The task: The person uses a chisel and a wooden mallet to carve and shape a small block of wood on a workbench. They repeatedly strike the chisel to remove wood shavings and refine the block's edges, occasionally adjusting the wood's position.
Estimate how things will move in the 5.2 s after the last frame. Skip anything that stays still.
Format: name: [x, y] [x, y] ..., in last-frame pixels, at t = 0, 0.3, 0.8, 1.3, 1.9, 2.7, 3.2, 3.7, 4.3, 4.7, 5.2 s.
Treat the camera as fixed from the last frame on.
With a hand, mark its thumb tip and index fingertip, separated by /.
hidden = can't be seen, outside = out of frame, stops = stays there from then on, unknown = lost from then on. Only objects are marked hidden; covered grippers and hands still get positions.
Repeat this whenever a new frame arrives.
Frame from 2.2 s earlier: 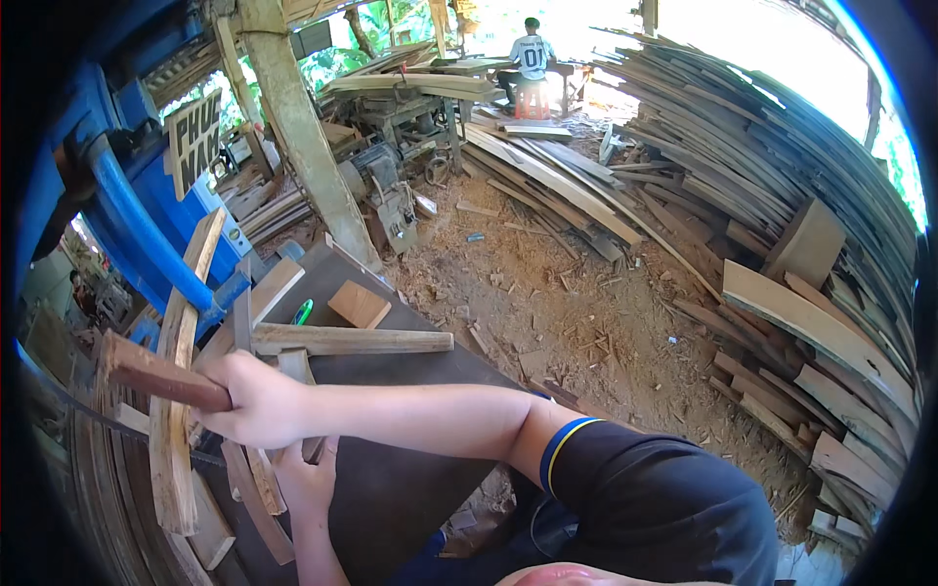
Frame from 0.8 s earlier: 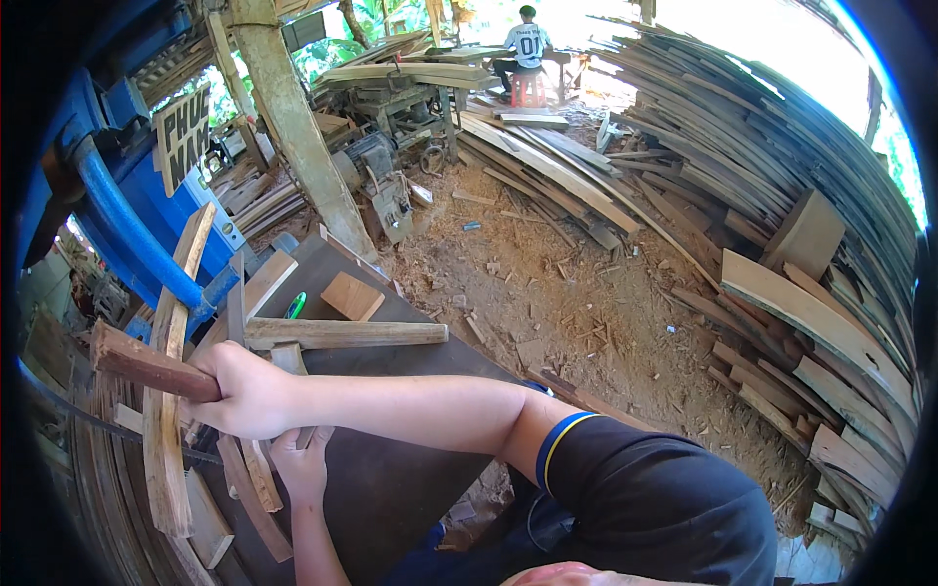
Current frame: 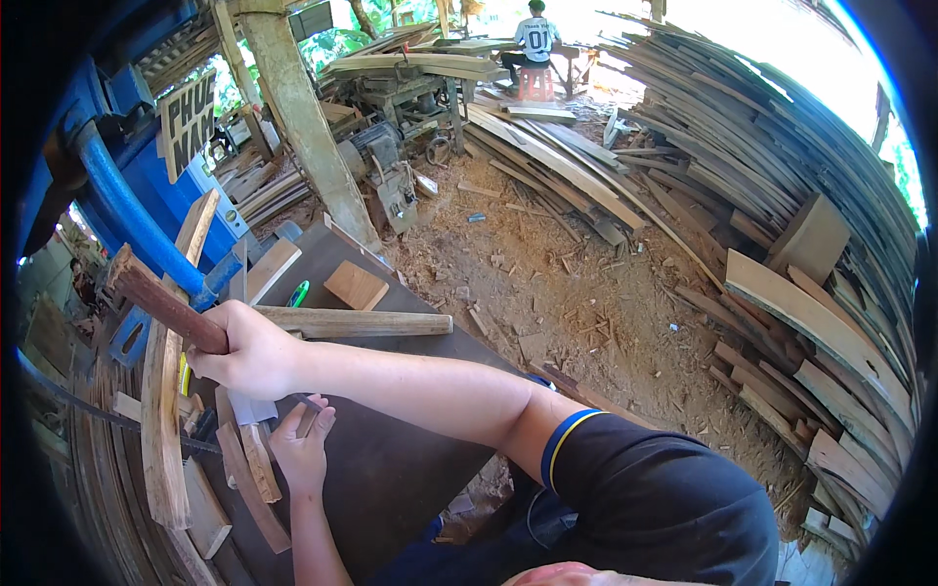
wood-handled chisel: [198, 328] [208, 311] [215, 350] [218, 340] [213, 331] [250, 293] [246, 321] [223, 328] [210, 330] [191, 358] [187, 355]
small wood block: [308, 420] [315, 414] [316, 415] [319, 423] [319, 424] [325, 423] [325, 409] [310, 416] [302, 426] [312, 423] [310, 422]
right hand: [192, 363]/[217, 366] [200, 354]/[218, 363] [198, 393]/[224, 392] [188, 365]/[208, 378] [197, 364]/[214, 374] [222, 324]/[240, 334] [222, 348]/[247, 354] [205, 361]/[226, 371] [201, 361]/[214, 367] [197, 400]/[211, 399] [193, 392]/[203, 389]

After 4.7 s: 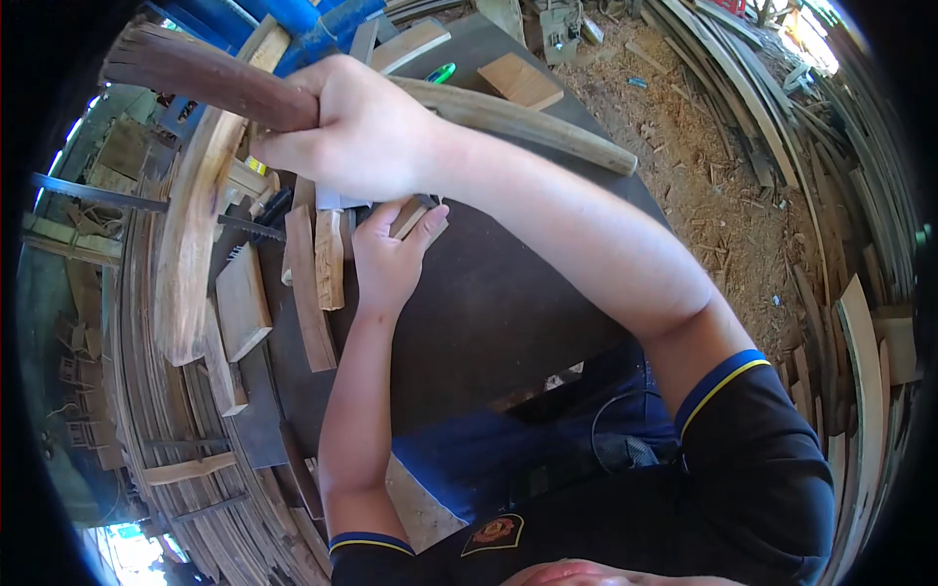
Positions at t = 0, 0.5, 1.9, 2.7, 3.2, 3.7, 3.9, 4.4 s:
wood-handled chisel: [278, 103] [273, 101] [280, 128] [272, 158] [322, 68] [423, 162] [438, 189] [429, 183]
left hand: [443, 206]/[430, 196] [444, 204]/[433, 191] [435, 213]/[423, 198] [427, 223]/[422, 206] [451, 214]/[439, 184] [423, 226]/[419, 188] stops
right hand: [269, 159]/[293, 160] [267, 149]/[284, 148] [276, 166]/[295, 168] [268, 196]/[285, 190] [282, 115]/[303, 122] [319, 46]/[333, 79] [326, 66]/[337, 95] [319, 67]/[341, 94]

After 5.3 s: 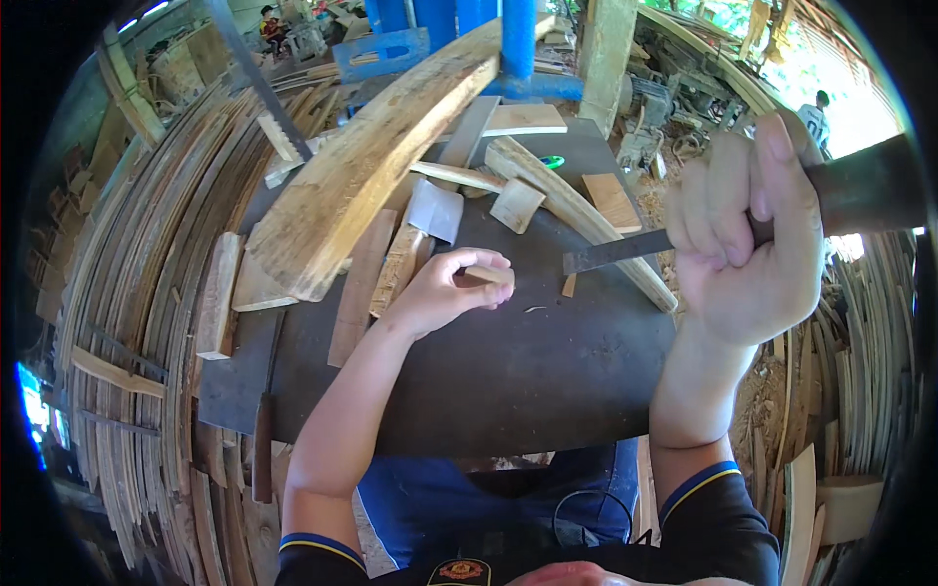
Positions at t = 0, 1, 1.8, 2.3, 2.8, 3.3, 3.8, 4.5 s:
wood-handled chisel: [762, 217] [630, 203] [567, 216] [539, 251] [568, 175] [543, 262] [569, 172] [622, 159]
left hand: [503, 295]/[502, 261] [480, 285]/[487, 256] [496, 288]/[493, 254] [491, 279]/[486, 246] [488, 279]/[480, 246] [482, 283]/[481, 250] [484, 285]/[485, 253] [487, 295]/[496, 266]
right hand: [771, 118]/[764, 193] [587, 125]/[590, 185] [539, 116]/[553, 177] [533, 111]/[526, 162] [513, 123]/[522, 168] [527, 107]/[528, 150] [512, 127]/[511, 159] [567, 120]/[590, 177]

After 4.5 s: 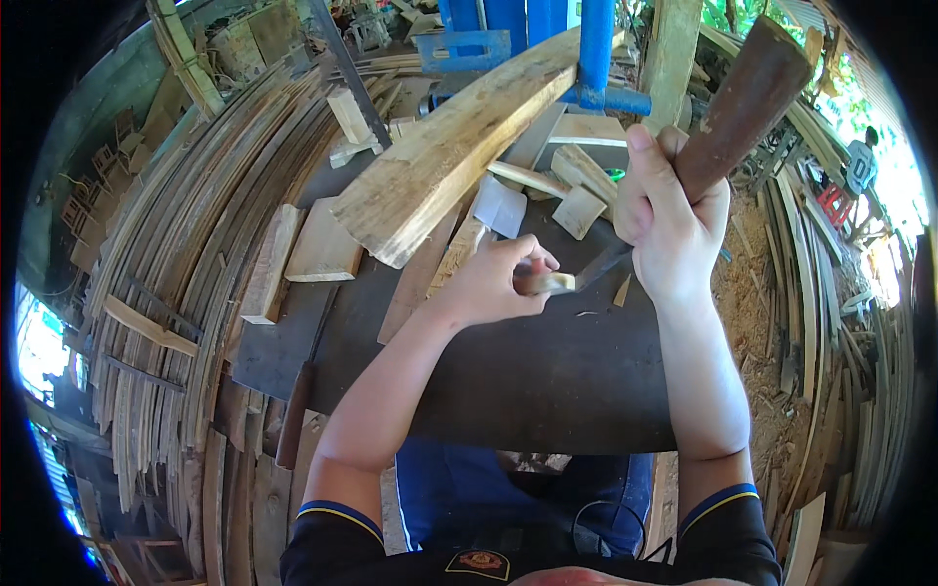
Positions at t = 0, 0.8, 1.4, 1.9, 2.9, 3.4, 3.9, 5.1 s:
wood-handled chisel: [686, 176] [615, 142] [634, 291] [614, 269] [647, 222] [657, 213] [674, 199] [673, 172]
small wood block: [545, 283] [501, 294] [546, 282] [547, 277] [553, 278] stops
left hand: [540, 295]/[551, 269] [509, 300]/[507, 244] [525, 285]/[553, 258] [538, 286]/[546, 256] [547, 288]/[548, 259] [549, 295]/[551, 269] [576, 297]/[572, 268] [579, 291]/[580, 261]
right hand: [638, 133]/[655, 189] [582, 147]/[587, 159] [632, 112]/[621, 165] [609, 110]/[596, 153] [715, 84]/[709, 179] [696, 89]/[687, 182] [681, 80]/[672, 158] [654, 105]/[644, 120]

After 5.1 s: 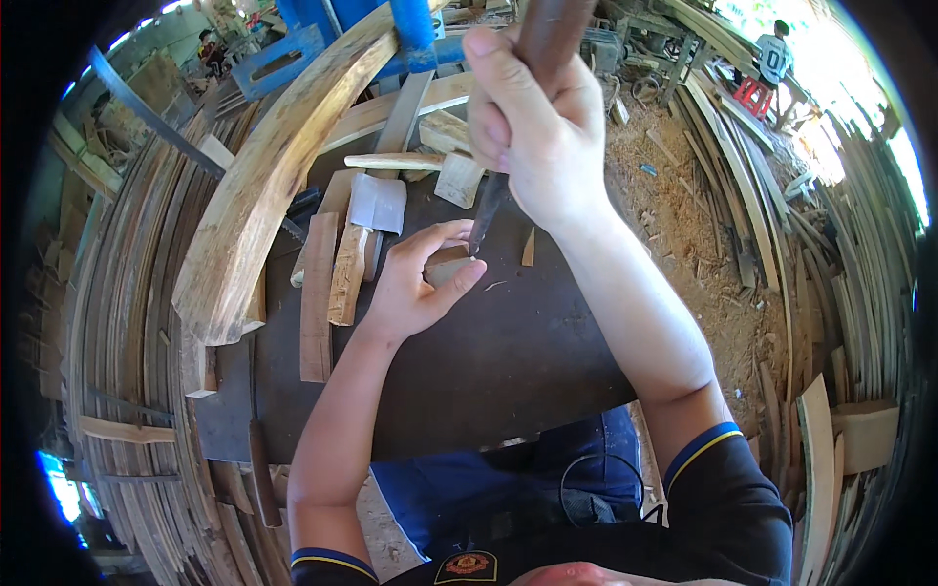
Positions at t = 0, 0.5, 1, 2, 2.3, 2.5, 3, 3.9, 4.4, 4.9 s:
wood-handled chisel: [525, 110] [473, 187] [447, 182] [335, 103] [327, 107] [316, 112] [316, 113] [312, 118] stops
left hand: [480, 265]/[473, 232] [469, 229]/[475, 219] [466, 214]/[478, 206] [441, 217]/[452, 215] [435, 220]/[441, 215] [430, 221]/[437, 214] stops
right hand: [474, 41]/[472, 62] [445, 37]/[468, 34] [507, 137]/[504, 105] [536, 174]/[535, 168] [479, 235]/[468, 220] [468, 267]/[462, 244] [454, 268]/[455, 246] stops

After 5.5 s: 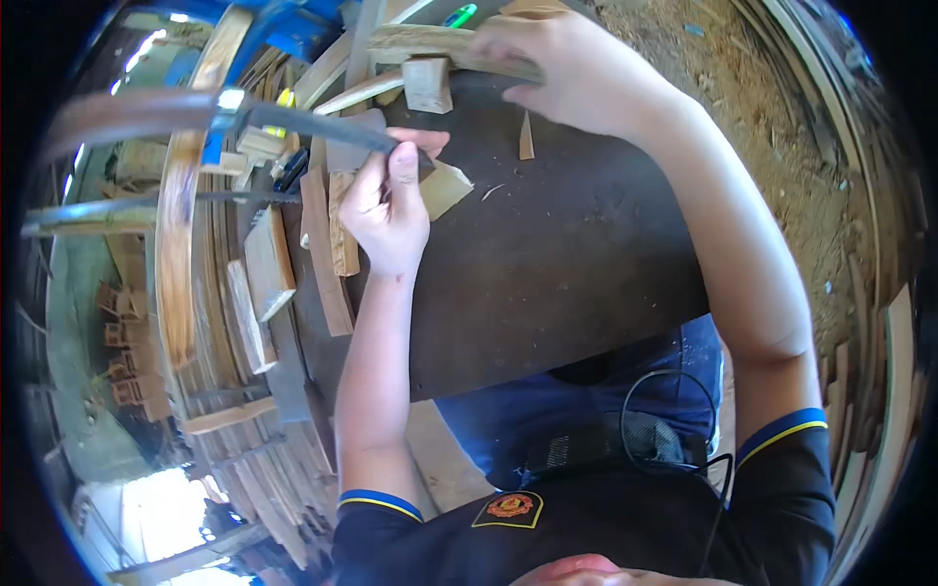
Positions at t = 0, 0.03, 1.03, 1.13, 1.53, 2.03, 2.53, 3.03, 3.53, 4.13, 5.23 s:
wood-handled chisel: [230, 110] [235, 106] [404, 10] [404, 8] outside [393, 18] [363, 21] [348, 28] [328, 33] [324, 39] [280, 74]
left hand: [402, 140]/[422, 133] [405, 140]/[423, 134] [461, 128]/[462, 122] [459, 128]/[460, 122] [469, 121]/[469, 116] [457, 126]/[458, 120] [454, 127]/[456, 118] [442, 125]/[451, 115] [442, 126]/[453, 117] [441, 130]/[452, 123] [434, 157]/[428, 143]
right hand: [506, 100]/[479, 57] [515, 88]/[492, 41] unknown

